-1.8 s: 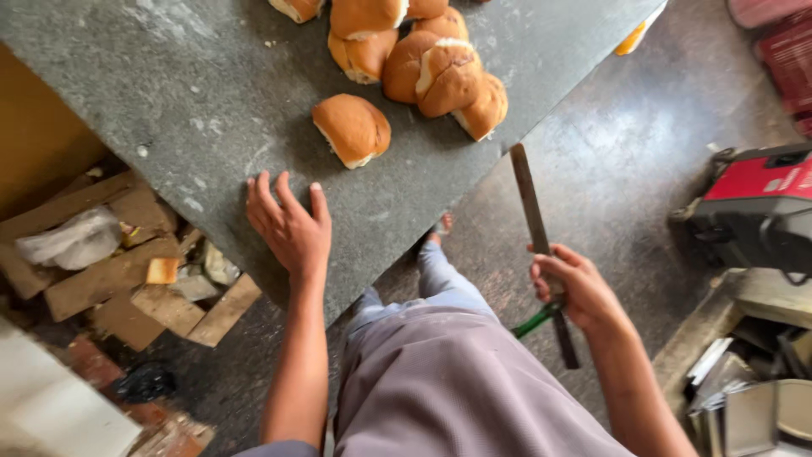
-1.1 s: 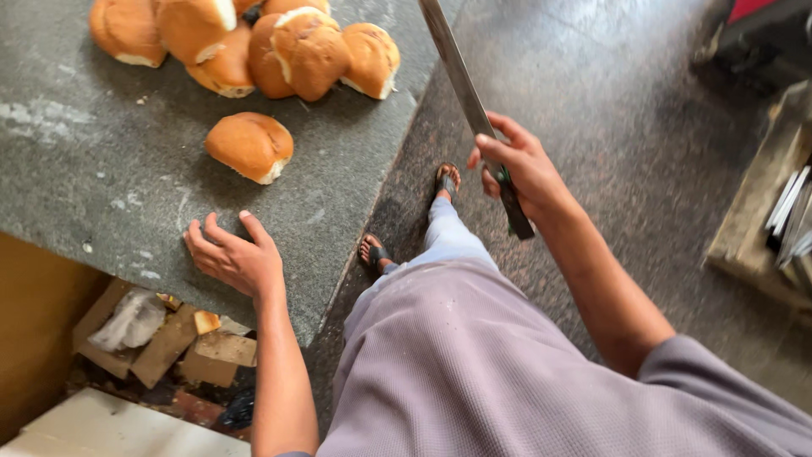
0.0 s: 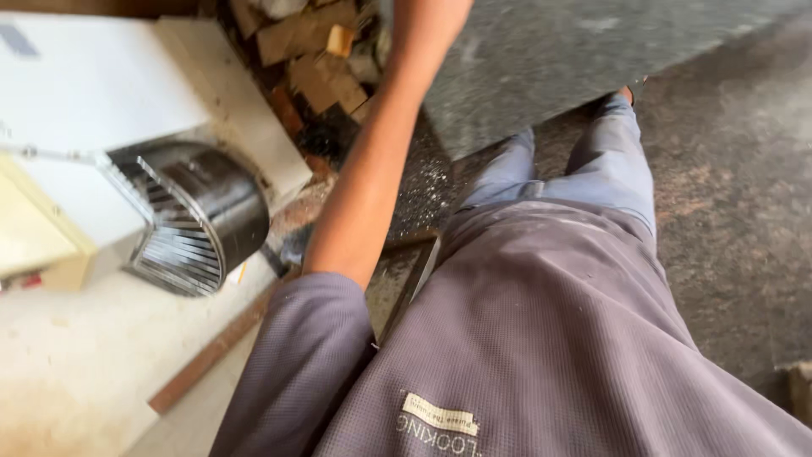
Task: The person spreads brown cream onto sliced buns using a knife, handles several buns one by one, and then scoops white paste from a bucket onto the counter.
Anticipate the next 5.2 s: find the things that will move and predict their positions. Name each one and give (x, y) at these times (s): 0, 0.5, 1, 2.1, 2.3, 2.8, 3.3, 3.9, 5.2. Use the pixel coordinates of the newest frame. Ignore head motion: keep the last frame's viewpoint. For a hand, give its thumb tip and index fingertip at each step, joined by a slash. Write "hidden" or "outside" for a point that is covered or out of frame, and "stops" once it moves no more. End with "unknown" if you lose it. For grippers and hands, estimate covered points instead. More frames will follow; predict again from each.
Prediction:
pair of long knives with green and dark handles: hidden hidden (447, 40) outside outside outside outside outside outside

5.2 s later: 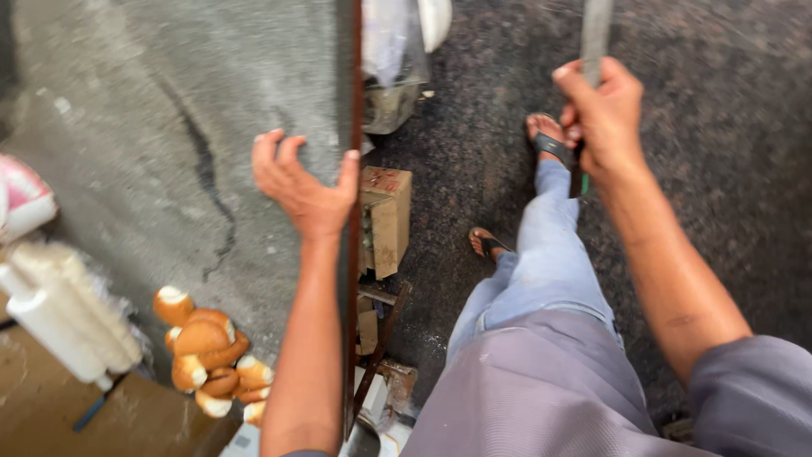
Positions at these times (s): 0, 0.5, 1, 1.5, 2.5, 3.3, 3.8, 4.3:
pair of long knives with green and dark handles: (593, 51) (538, 3) (517, 185) (333, 303) outside outside (222, 451) (241, 453)
left hand: (352, 152)/(300, 138) (351, 160)/(302, 143) (340, 233)/(315, 211) (287, 426)/(286, 419) outside outside outside (292, 439)/(285, 423)
right hand: (562, 72)/(569, 74) (504, 31)/(515, 31) (485, 188)/(495, 186) (310, 295)/(313, 291) outside outside (239, 451)/(244, 450) (248, 448)/(256, 451)

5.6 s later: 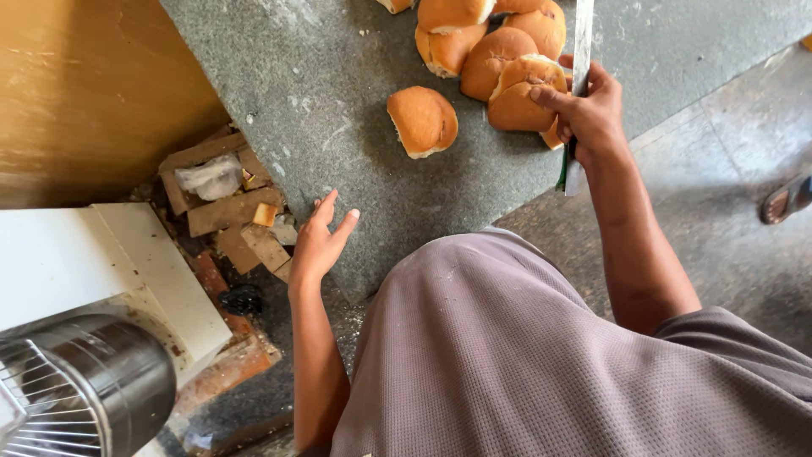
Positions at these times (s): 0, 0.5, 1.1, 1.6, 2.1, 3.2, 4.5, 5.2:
pair of long knives with green and dark handles: (581, 63) (436, 126) (356, 135) (331, 115) (536, 31) (771, 129) outside outside
golden bread bun: (527, 95) (404, 158) (337, 206) (346, 196) (335, 207) (341, 211) hidden hidden
left hand: (356, 213)/(332, 191) (386, 197)/(348, 151) (348, 202)/(304, 199) (354, 194)/(304, 189) (354, 208)/(296, 217) (486, 270)/(445, 269) outside outside
right hand: (537, 93)/(560, 61) (428, 147)/(433, 114) (382, 123)/(397, 125) (369, 115)/(383, 111) (536, 60)/(540, 64) (722, 146)/(705, 142) outside outside

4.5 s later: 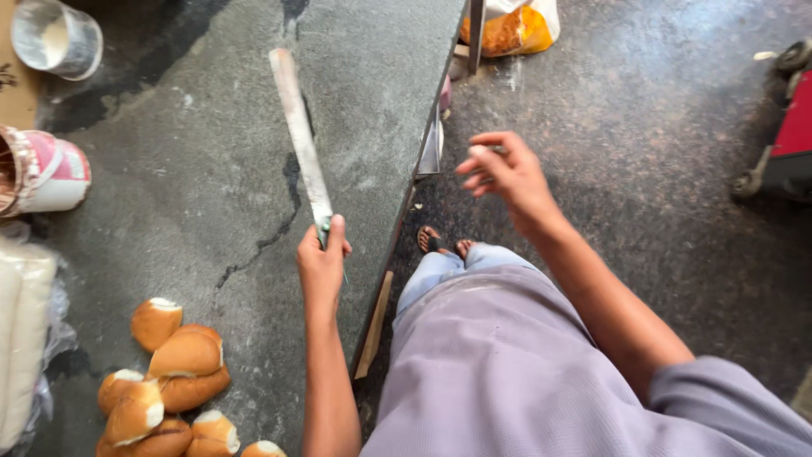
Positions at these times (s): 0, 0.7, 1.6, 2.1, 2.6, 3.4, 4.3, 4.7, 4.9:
pair of long knives with green and dark handles: (308, 165) outside outside outside outside (442, 205) (259, 174) (264, 141) (264, 141)
left hand: (341, 220)/(345, 243) (396, 17)/(395, 57) outside outside outside (512, 188)/(532, 212) (291, 205)/(283, 222) (381, 96)/(340, 57) (450, 28)/outside
right hand: (480, 155)/(474, 146) outside outside outside outside outside (529, 11)/(523, 29) (582, 74)/(574, 82) (570, 80)/(563, 85)

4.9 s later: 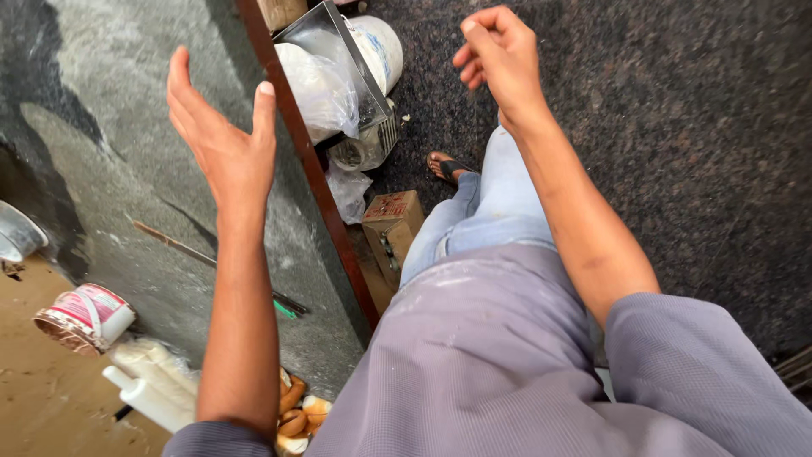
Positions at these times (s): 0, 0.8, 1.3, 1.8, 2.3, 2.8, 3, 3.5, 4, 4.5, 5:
metal tray with a plastic bag of white contents: (324, 83) (308, 68) (304, 64) (352, 61) (357, 57) (367, 46) (365, 62) (379, 55) (486, 29) (618, 47) (467, 92)
left hand: (265, 102)/(185, 64) (269, 103)/(236, 93) (255, 136)/(228, 141) (253, 105)/(227, 94) (257, 92)/(235, 72) (295, 105)/(296, 125) (297, 108)/(307, 123) (309, 82)/(339, 79) (403, 20)/(429, 44) outside/(503, 30) (345, 8)/(379, 53)
right hand: (470, 26)/(464, 33) (348, 68)/(362, 46) (350, 68)/(359, 48) (414, 62)/(421, 43) (426, 45)/(425, 26) (439, 34)/(438, 0) (440, 21)/outside (460, 15)/(457, 0) (590, 31)/(588, 14) (725, 100)/(721, 97) outside

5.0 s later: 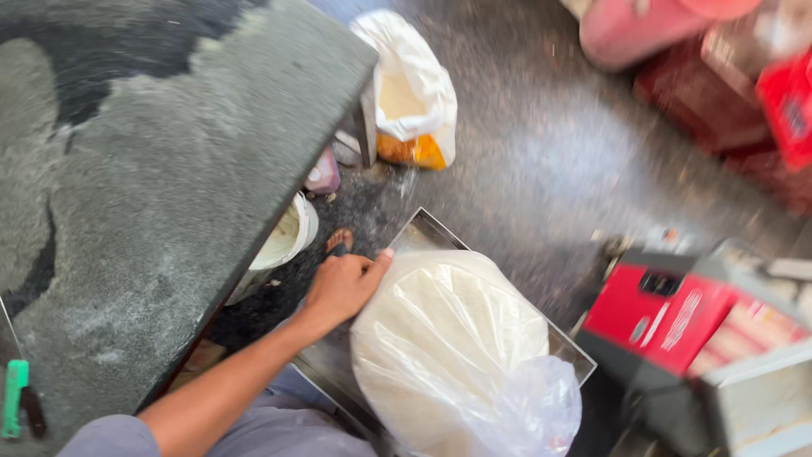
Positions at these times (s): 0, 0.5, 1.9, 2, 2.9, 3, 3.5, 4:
pair of long knives with green and dark handles: (15, 368) (15, 368) (405, 235) (419, 241) (431, 328) (435, 342) (440, 341) (386, 261)
metal tray with a plastic bag of white contents: (444, 349) (221, 116) (123, 325) (123, 325) hidden hidden hidden hidden
white bucket of white paste: (285, 231) (285, 231) (285, 231) (285, 231) (285, 231) (285, 231) (273, 229) (307, 270)
left hand: (391, 251)/(376, 273) (110, 35)/(122, 70) outside outside (297, 237)/(306, 244) (287, 229)/(299, 241) (287, 235)/(292, 249) (341, 306)/(337, 312)
right hand: (533, 357)/(525, 349) (439, 175)/(440, 179) (358, 447)/(347, 427) (382, 450)/(376, 424) (421, 350)/(419, 344) (425, 355)/(423, 349) (435, 358)/(433, 349) (392, 285)/(383, 272)

